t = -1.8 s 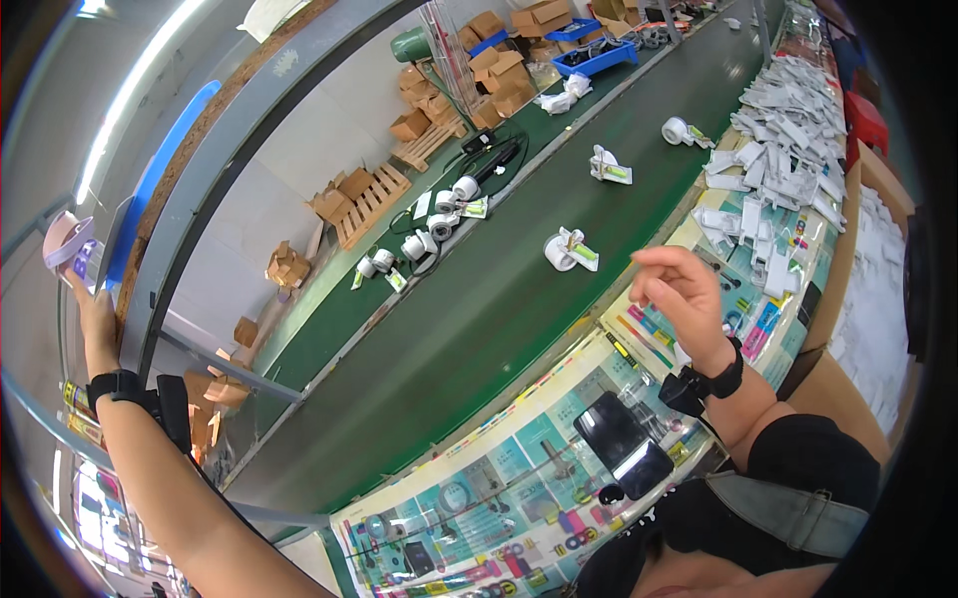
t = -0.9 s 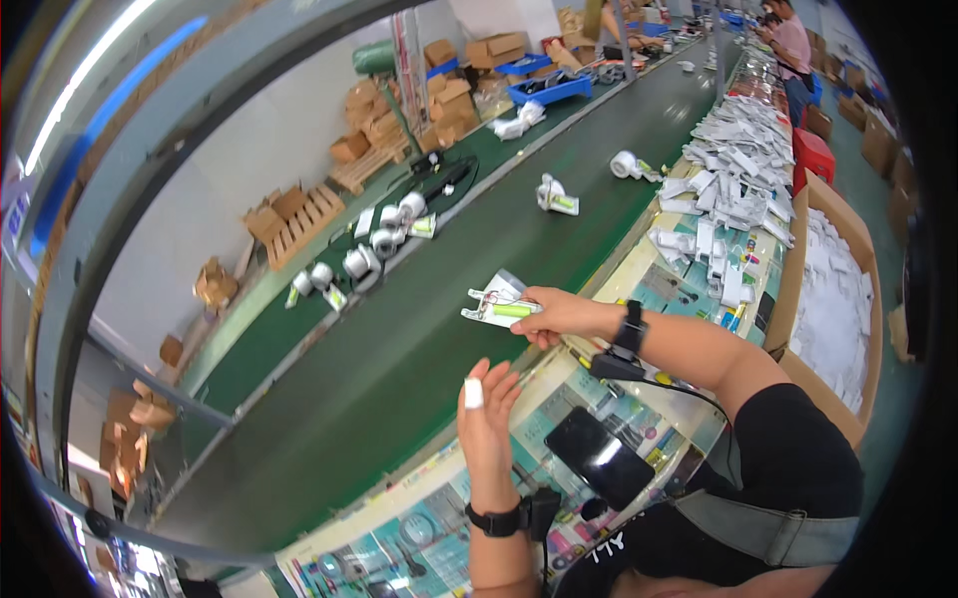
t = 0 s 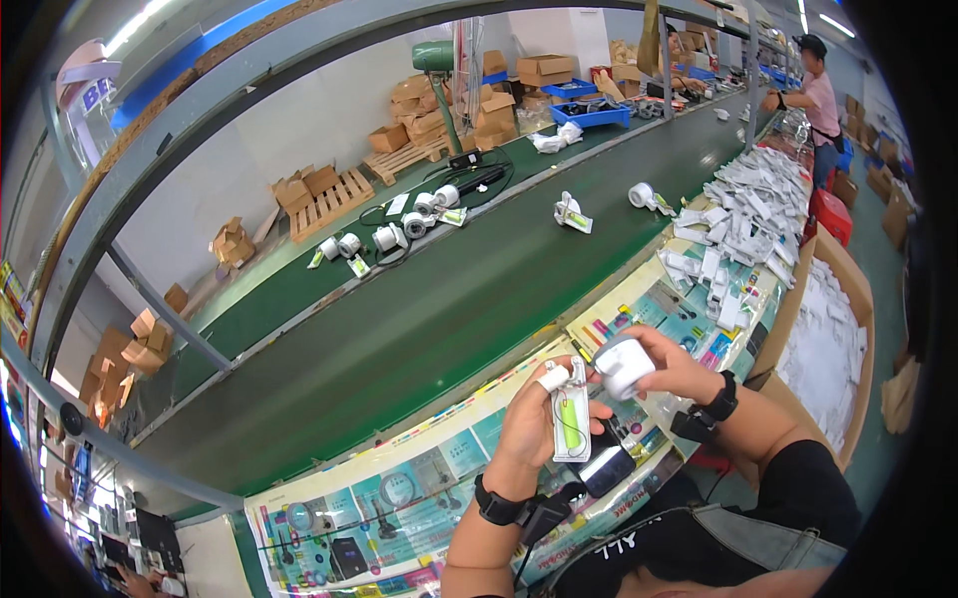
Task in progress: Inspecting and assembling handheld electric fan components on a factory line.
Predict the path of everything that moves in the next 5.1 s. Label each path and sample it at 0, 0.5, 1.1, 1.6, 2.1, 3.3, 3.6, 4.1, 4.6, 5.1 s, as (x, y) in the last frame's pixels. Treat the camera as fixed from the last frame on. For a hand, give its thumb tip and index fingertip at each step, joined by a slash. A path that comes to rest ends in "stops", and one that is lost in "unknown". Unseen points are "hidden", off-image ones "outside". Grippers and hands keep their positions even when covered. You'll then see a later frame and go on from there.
white handheld fan with green battery: (591, 392) (622, 357) (622, 366) (620, 361) (542, 350) (510, 365) (514, 375) (521, 396) (591, 416) (594, 422)
white plastic handle cover: hidden hidden hidden hidden (647, 352) (544, 357) (545, 371) (539, 368) (581, 377) (584, 380)
left hand: (550, 368)/(575, 358) (604, 398)/(608, 393) (605, 403)/(596, 391) (608, 407)/(601, 388) (537, 357)/(554, 344) (512, 367)/(492, 346) (507, 376)/(487, 353) (520, 400)/(485, 367) (568, 421)/(550, 398) (574, 413)/(559, 385)
right hand: (635, 388)/(614, 333) (652, 334)/(632, 326) (658, 363)/(626, 336) (640, 379)/(601, 330) (657, 354)/(635, 330) (572, 354)/(578, 330) (565, 381)/(559, 369) (557, 372)/(545, 346) (597, 371)/(591, 325) (606, 367)/(608, 360)

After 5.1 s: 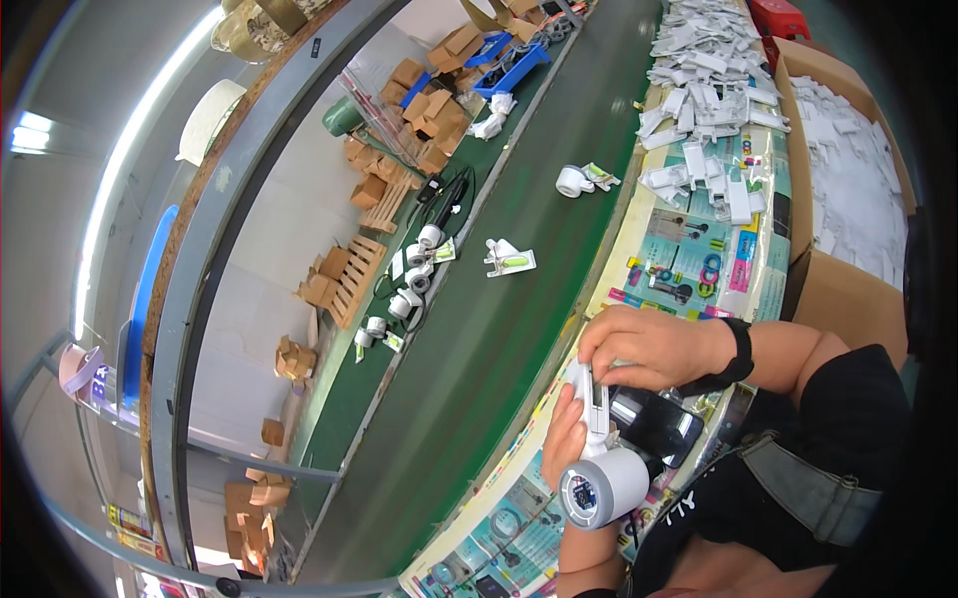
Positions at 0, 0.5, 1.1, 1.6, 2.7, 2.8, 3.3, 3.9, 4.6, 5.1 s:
white handheld fan with green battery: (600, 456) (527, 453) (511, 391) (441, 408) (416, 446) stops
white handheld fan with green battery: (507, 259) (507, 259) (507, 259) (496, 281) (582, 428) (598, 415) (612, 398) (660, 379) (624, 389) (540, 400)
white plastic handle cover: (594, 401) (560, 410) (551, 392) hidden hidden hidden hidden hidden hidden hidden
left hand: (601, 430)/(572, 416) (529, 452)/(503, 423) (508, 389)/(502, 375) (447, 415)/(430, 417) (581, 408)/(596, 391) (607, 401)/(617, 388) (648, 401)/(641, 391) (666, 414)/(652, 403) (640, 401)/(645, 383) (562, 395)/(562, 372)
right hand: (609, 382)/(608, 375) (591, 412)/(590, 383) (573, 391)/(584, 393) (521, 289)/(521, 270) (650, 375)/(615, 349) (655, 335)/(625, 347) (661, 331)/(629, 345) (693, 390)/(634, 354) (685, 198)/(665, 192) (695, 171)/(674, 157)

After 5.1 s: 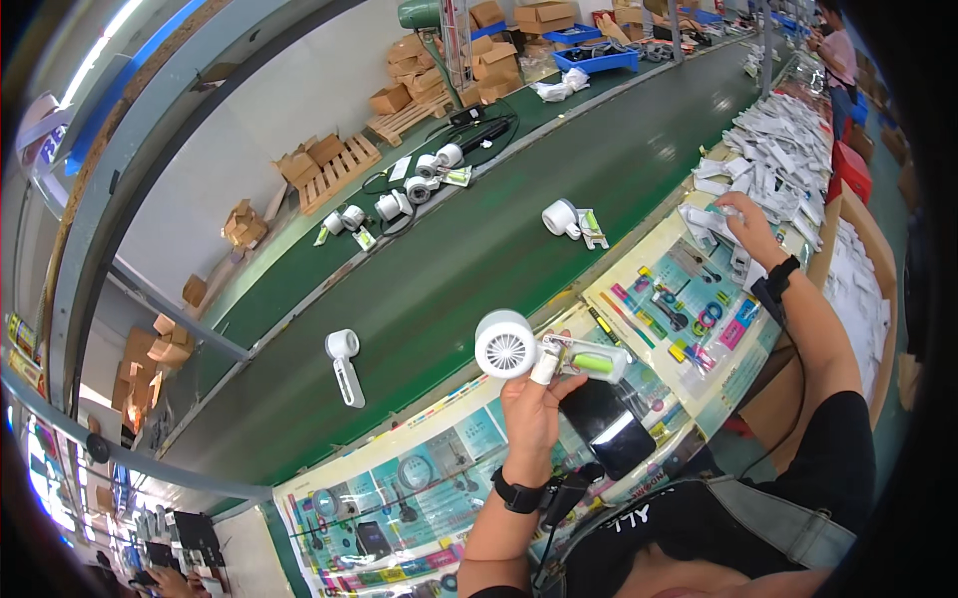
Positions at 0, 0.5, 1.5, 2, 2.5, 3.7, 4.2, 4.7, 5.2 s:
white handheld fan with green battery: (539, 351) (518, 357) (468, 413) (461, 324) (395, 321) (367, 357) stops
white handheld fan with green battery: (572, 221) (572, 221) (572, 221) (572, 221) (536, 245) (587, 413) (615, 388) (627, 379) (631, 381)
white plastic handle cover: (730, 211) (582, 362) (522, 384) (490, 351) hidden hidden hidden hidden hidden
left hand: (546, 358)/(551, 335) (524, 360)/(516, 334) (481, 416)/(454, 379) (465, 330)/(459, 318) (442, 314)/(427, 301) (540, 371)/(585, 356) (589, 388)/(605, 382) (612, 407)/(615, 396) (620, 406)/(608, 388)
right hand: (731, 225)/(720, 203) (582, 383)/(557, 324) (556, 399)/(566, 377) (551, 329)/(555, 325) (545, 269)/(549, 265) (632, 338)/(590, 360) (662, 340)/(645, 339) (661, 336)/(643, 331) (669, 372)/(635, 342)

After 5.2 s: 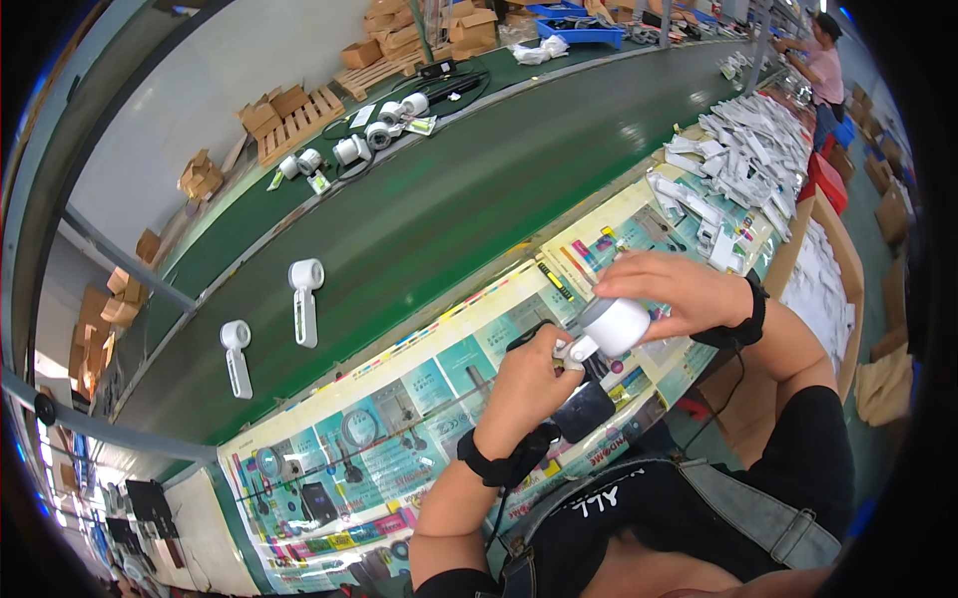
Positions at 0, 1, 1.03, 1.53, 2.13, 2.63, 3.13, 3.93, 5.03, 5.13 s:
white handheld fan with green battery: (603, 332) (542, 314) (538, 311) (508, 308) (466, 352) (496, 391) (535, 310) (514, 297) (516, 268) (513, 269)
white plastic handle cover: hidden (683, 198) (684, 199) (539, 320) (532, 315) (591, 351) hidden hidden hidden hidden
left hand: (581, 366)/(569, 346) (523, 326)/(539, 314) (517, 324)/(534, 312) (502, 322)/(494, 293) (511, 336)/(477, 305) (553, 374)/(535, 322) (553, 327)/(546, 305) (545, 317)/(528, 294) (559, 309)/(522, 278) (558, 312)/(521, 278)
right hand: (638, 332)/(605, 294) (697, 207)/(695, 195) (701, 204)/(698, 194) (544, 347)/(529, 291) (562, 327)/(545, 312) (611, 369)/(600, 338) (583, 322)/(558, 305) (580, 310)/(550, 303) (579, 283)/(551, 281) (578, 286)/(550, 284)

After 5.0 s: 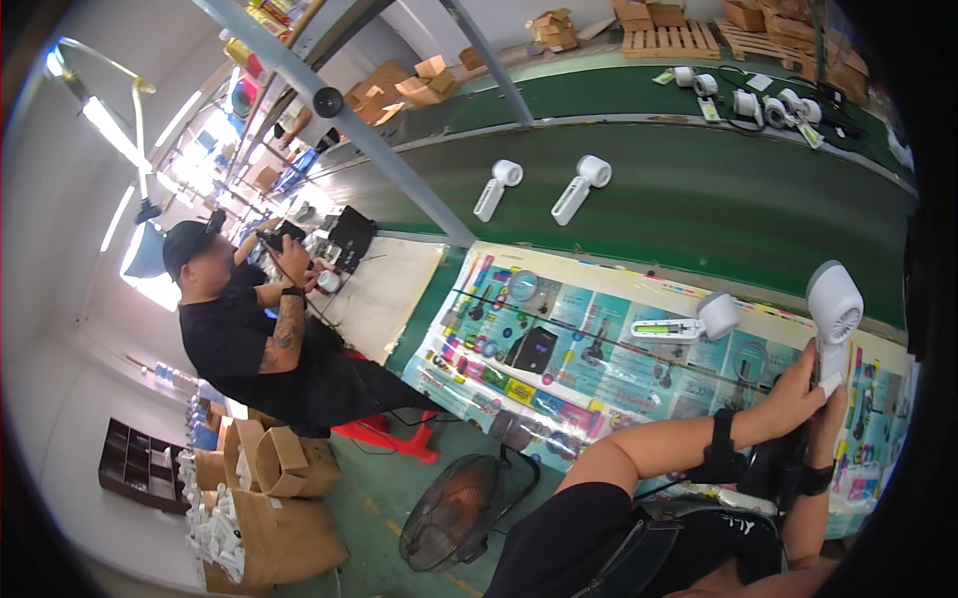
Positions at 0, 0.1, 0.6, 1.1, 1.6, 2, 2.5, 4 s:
white handheld fan with green battery: (834, 323) (832, 322) (834, 318) (833, 318) (833, 316) (823, 300) (714, 200) (731, 211)
white handheld fan with green battery: (692, 321) (692, 321) (692, 321) (692, 321) (692, 321) (692, 321) (692, 321) (807, 334)
left hand: (826, 383)/(825, 334) (824, 385)/(825, 334) (821, 381)/(820, 328) (820, 383)/(821, 327) (820, 381)/(820, 325) (812, 364)/(818, 315) (706, 221)/(696, 204) (818, 347)/(822, 334)
right hand: (837, 381)/(825, 358) (835, 382)/(822, 359) (841, 380)/(827, 358) (843, 381)/(825, 361) (841, 381)/(826, 358) (830, 378)/(806, 384) (815, 382)/(796, 391) (814, 383)/(843, 347)

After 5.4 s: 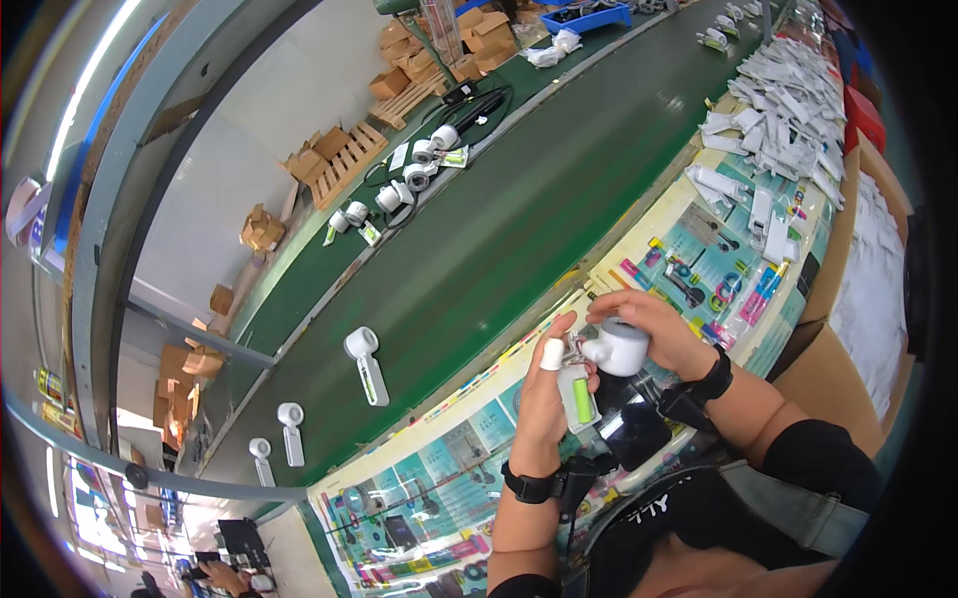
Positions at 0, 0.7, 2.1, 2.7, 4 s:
white handheld fan with green battery: (599, 368) (580, 396) (566, 381) (595, 395) (614, 426)
left hand: (559, 340)/(573, 318) (595, 379)/(568, 330) (527, 344)/(552, 333) (597, 375)/(605, 358) (638, 434)/(632, 401)
right hand: (622, 322)/(601, 302) (590, 401)/(583, 367) (605, 354)/(600, 340) (590, 401)/(582, 379) (605, 410)/(589, 405)

